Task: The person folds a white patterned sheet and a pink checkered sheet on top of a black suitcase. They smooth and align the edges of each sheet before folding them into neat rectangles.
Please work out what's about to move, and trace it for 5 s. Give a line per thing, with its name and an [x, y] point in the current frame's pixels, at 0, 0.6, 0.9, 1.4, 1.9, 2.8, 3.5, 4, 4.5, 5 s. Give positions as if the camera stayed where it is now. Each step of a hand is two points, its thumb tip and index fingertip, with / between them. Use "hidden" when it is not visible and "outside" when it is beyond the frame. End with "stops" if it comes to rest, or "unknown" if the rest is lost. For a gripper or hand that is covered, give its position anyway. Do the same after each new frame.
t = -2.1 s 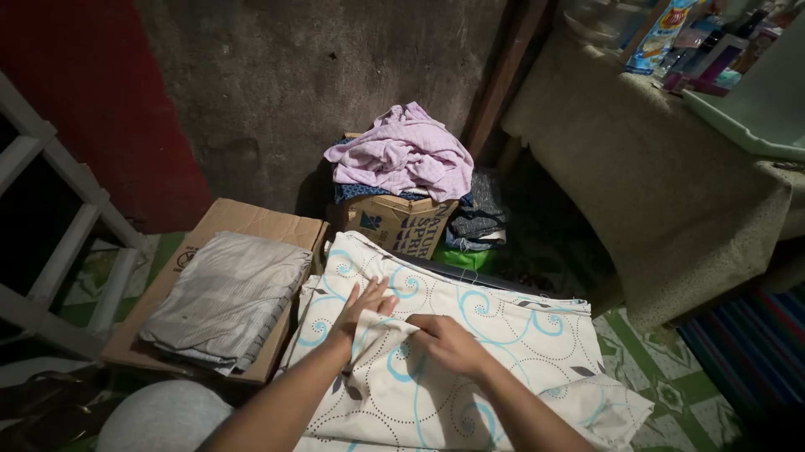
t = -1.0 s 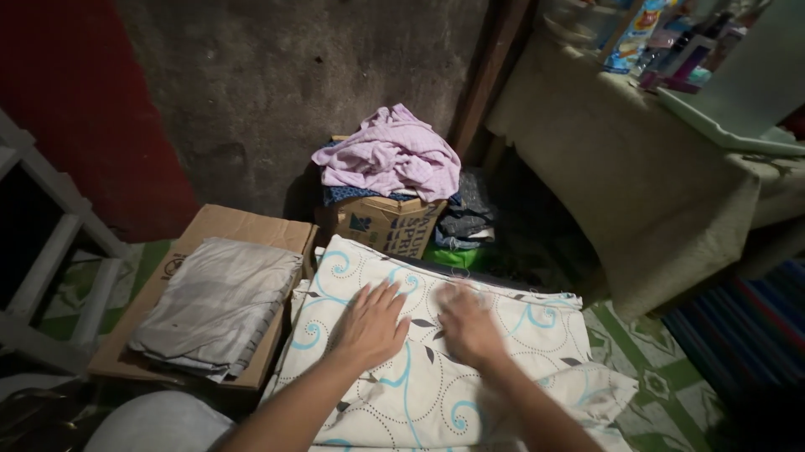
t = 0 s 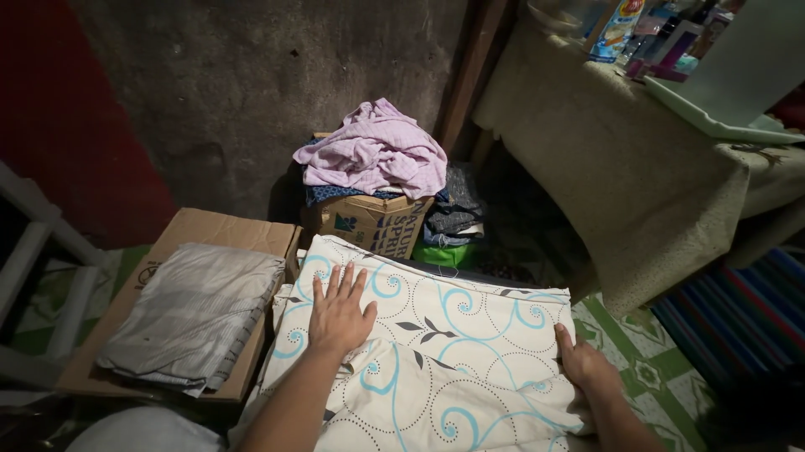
white sheet with blue swirls and dark leaves: [425, 358] [425, 354] [423, 362] [428, 387] [435, 326] [433, 341] [423, 354] stops
left hand: [373, 304]/[362, 269] [336, 275]/[308, 259] [326, 279]/[325, 268] [321, 311]/[327, 320] [325, 223]/[319, 199] [361, 311]/[366, 311] [399, 312]/[390, 282] [377, 312]/[365, 278] [377, 313]/[367, 278] [361, 304]/[352, 272]
right hand: [559, 325]/[576, 341] [553, 316]/[567, 314] [545, 324]/[569, 310] [566, 395]/[558, 344] [590, 305]/[591, 286] [555, 370]/[562, 378] [397, 337]/[401, 303] [469, 304]/[478, 278] [529, 320]/[548, 301] [530, 320]/[550, 299]

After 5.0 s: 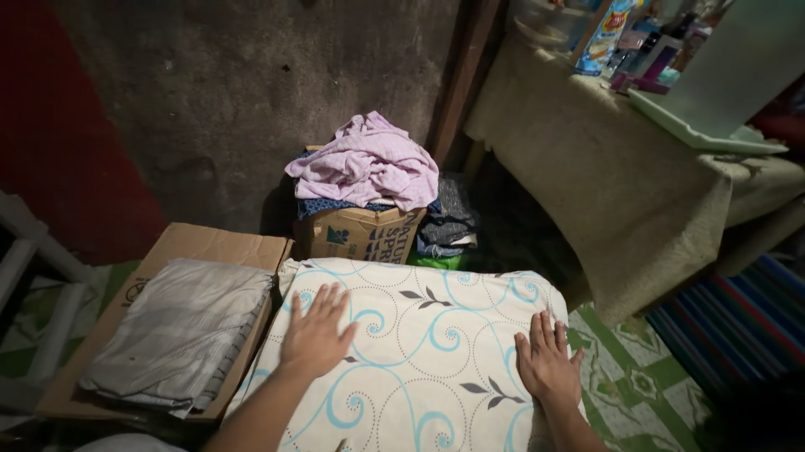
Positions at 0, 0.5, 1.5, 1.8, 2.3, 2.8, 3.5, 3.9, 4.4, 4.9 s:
white sheet with blue swirls and dark leaves: [415, 362] [415, 362] [415, 362] [415, 362] [415, 362] [415, 362] [420, 381] [420, 383] [422, 385] [427, 386]
left hand: [353, 326]/[344, 293] [350, 327]/[338, 295] [397, 344]/[388, 318] [446, 371]/[439, 332] [329, 336]/[320, 299] [388, 375]/[387, 337] [315, 325]/[286, 310] [321, 333]/[296, 324] [312, 330]/[293, 316] [318, 344]/[300, 338]
right hand: [520, 338]/[539, 317] [376, 364]/[383, 329] [507, 362]/[521, 335] [509, 359]/[523, 332] [491, 356]/[508, 332] [424, 388]/[431, 350] [555, 362]/[570, 365] [557, 367]/[564, 361] [548, 353]/[546, 363] [552, 331]/[549, 354]

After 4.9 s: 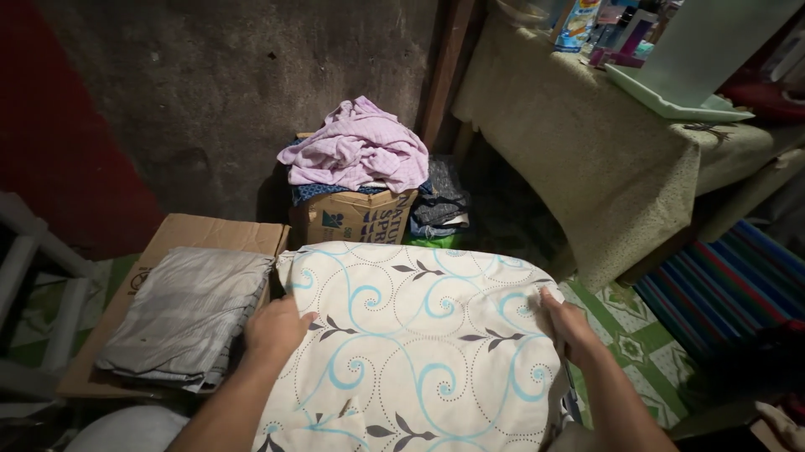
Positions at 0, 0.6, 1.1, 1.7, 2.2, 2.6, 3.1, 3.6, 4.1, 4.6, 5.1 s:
white sheet with blue swirls and dark leaves: [418, 348] [418, 345] [415, 347] [421, 340] [421, 345] [424, 341] [451, 301] [423, 335] [410, 333] stops
left hand: [312, 317]/[294, 313] [336, 335]/[333, 299] [321, 329]/[312, 322] [329, 293]/[342, 305] [309, 267]/[314, 274] [312, 285]/[307, 282] [300, 254]/[307, 238] [298, 239]/[304, 234] [297, 249]/[296, 235] [296, 277]/[290, 254] [298, 264]/[286, 240]
right hand: [539, 291]/[537, 314] [513, 321]/[523, 335] [516, 323]/[524, 339] [545, 286]/[537, 297] [547, 285]/[542, 296] [541, 293]/[536, 300] [623, 269]/[611, 266] [612, 264]/[606, 277] [570, 275]/[565, 276] [557, 287]/[554, 291] [544, 290]/[552, 292]

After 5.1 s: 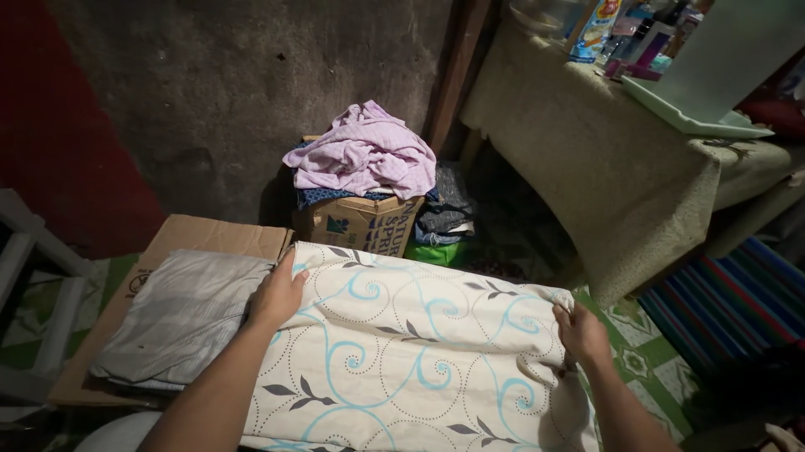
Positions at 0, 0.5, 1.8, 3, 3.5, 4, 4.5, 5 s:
white sheet with blue swirls and dark leaves: [421, 355] [414, 357] [468, 214] [422, 343] [420, 337] [412, 330] stops
left hand: [305, 272]/[294, 247] [300, 245]/[301, 243] [271, 104]/[278, 98] [286, 344]/[276, 341] [281, 350]/[267, 338] [282, 307]/[259, 295] [413, 397]/[440, 347] [453, 392]/[447, 348]
right hand: [554, 306]/[562, 308] [572, 293]/[564, 293] [727, 216]/[720, 195] [573, 374]/[564, 375] [549, 344]/[551, 343] [495, 374]/[483, 370] [500, 400]/[488, 403] [479, 382]/[465, 353]

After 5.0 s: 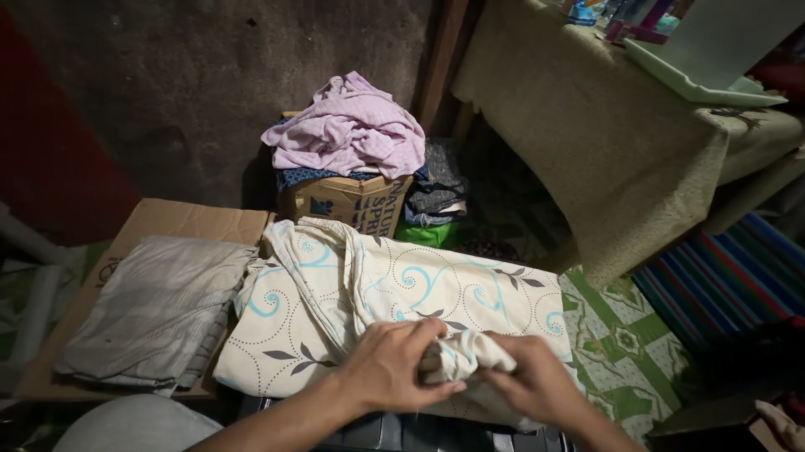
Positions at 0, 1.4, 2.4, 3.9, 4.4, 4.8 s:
white sheet with blue swirls and dark leaves: [400, 320] [435, 355] [433, 353] [423, 349] [424, 345] [418, 346]
left hand: [444, 387]/[437, 339] [258, 352]/[277, 330] [248, 328]/[254, 322] [310, 277]/[314, 257] [319, 261]/[321, 244] [320, 253]/[318, 214]
right hand: [472, 376]/[457, 344] [623, 380]/[596, 361] [677, 367]/[656, 352] [572, 308]/[570, 307] [580, 305]/[579, 299] [572, 305]/[586, 292]

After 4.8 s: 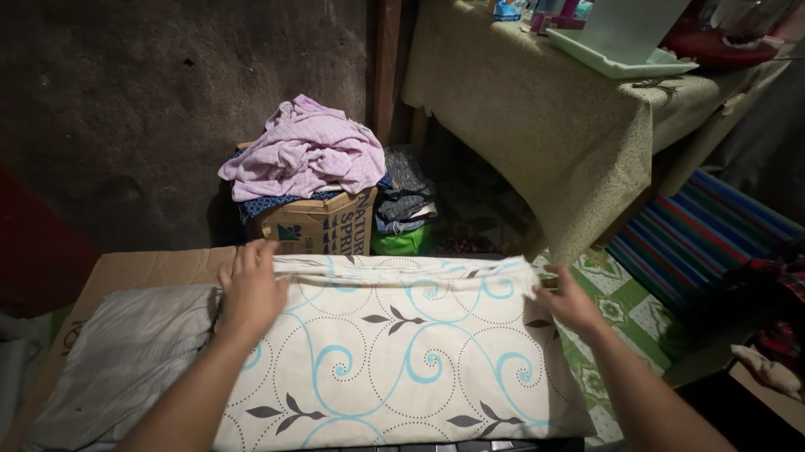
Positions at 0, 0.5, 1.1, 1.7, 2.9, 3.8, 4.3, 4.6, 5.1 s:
left hand: [284, 277]/[275, 241] [371, 336]/[368, 297] [328, 314]/[317, 279] [307, 303]/[296, 268] [334, 293]/[319, 259] [448, 369]/[436, 323] stops
right hand: [534, 285]/[547, 270] [409, 345]/[406, 311] [465, 294]/[471, 266] [470, 294]/[478, 267] [415, 299]/[419, 271] [469, 343]/[463, 309] [524, 316]/[540, 280] [529, 328]/[547, 335] [524, 329]/[536, 323]

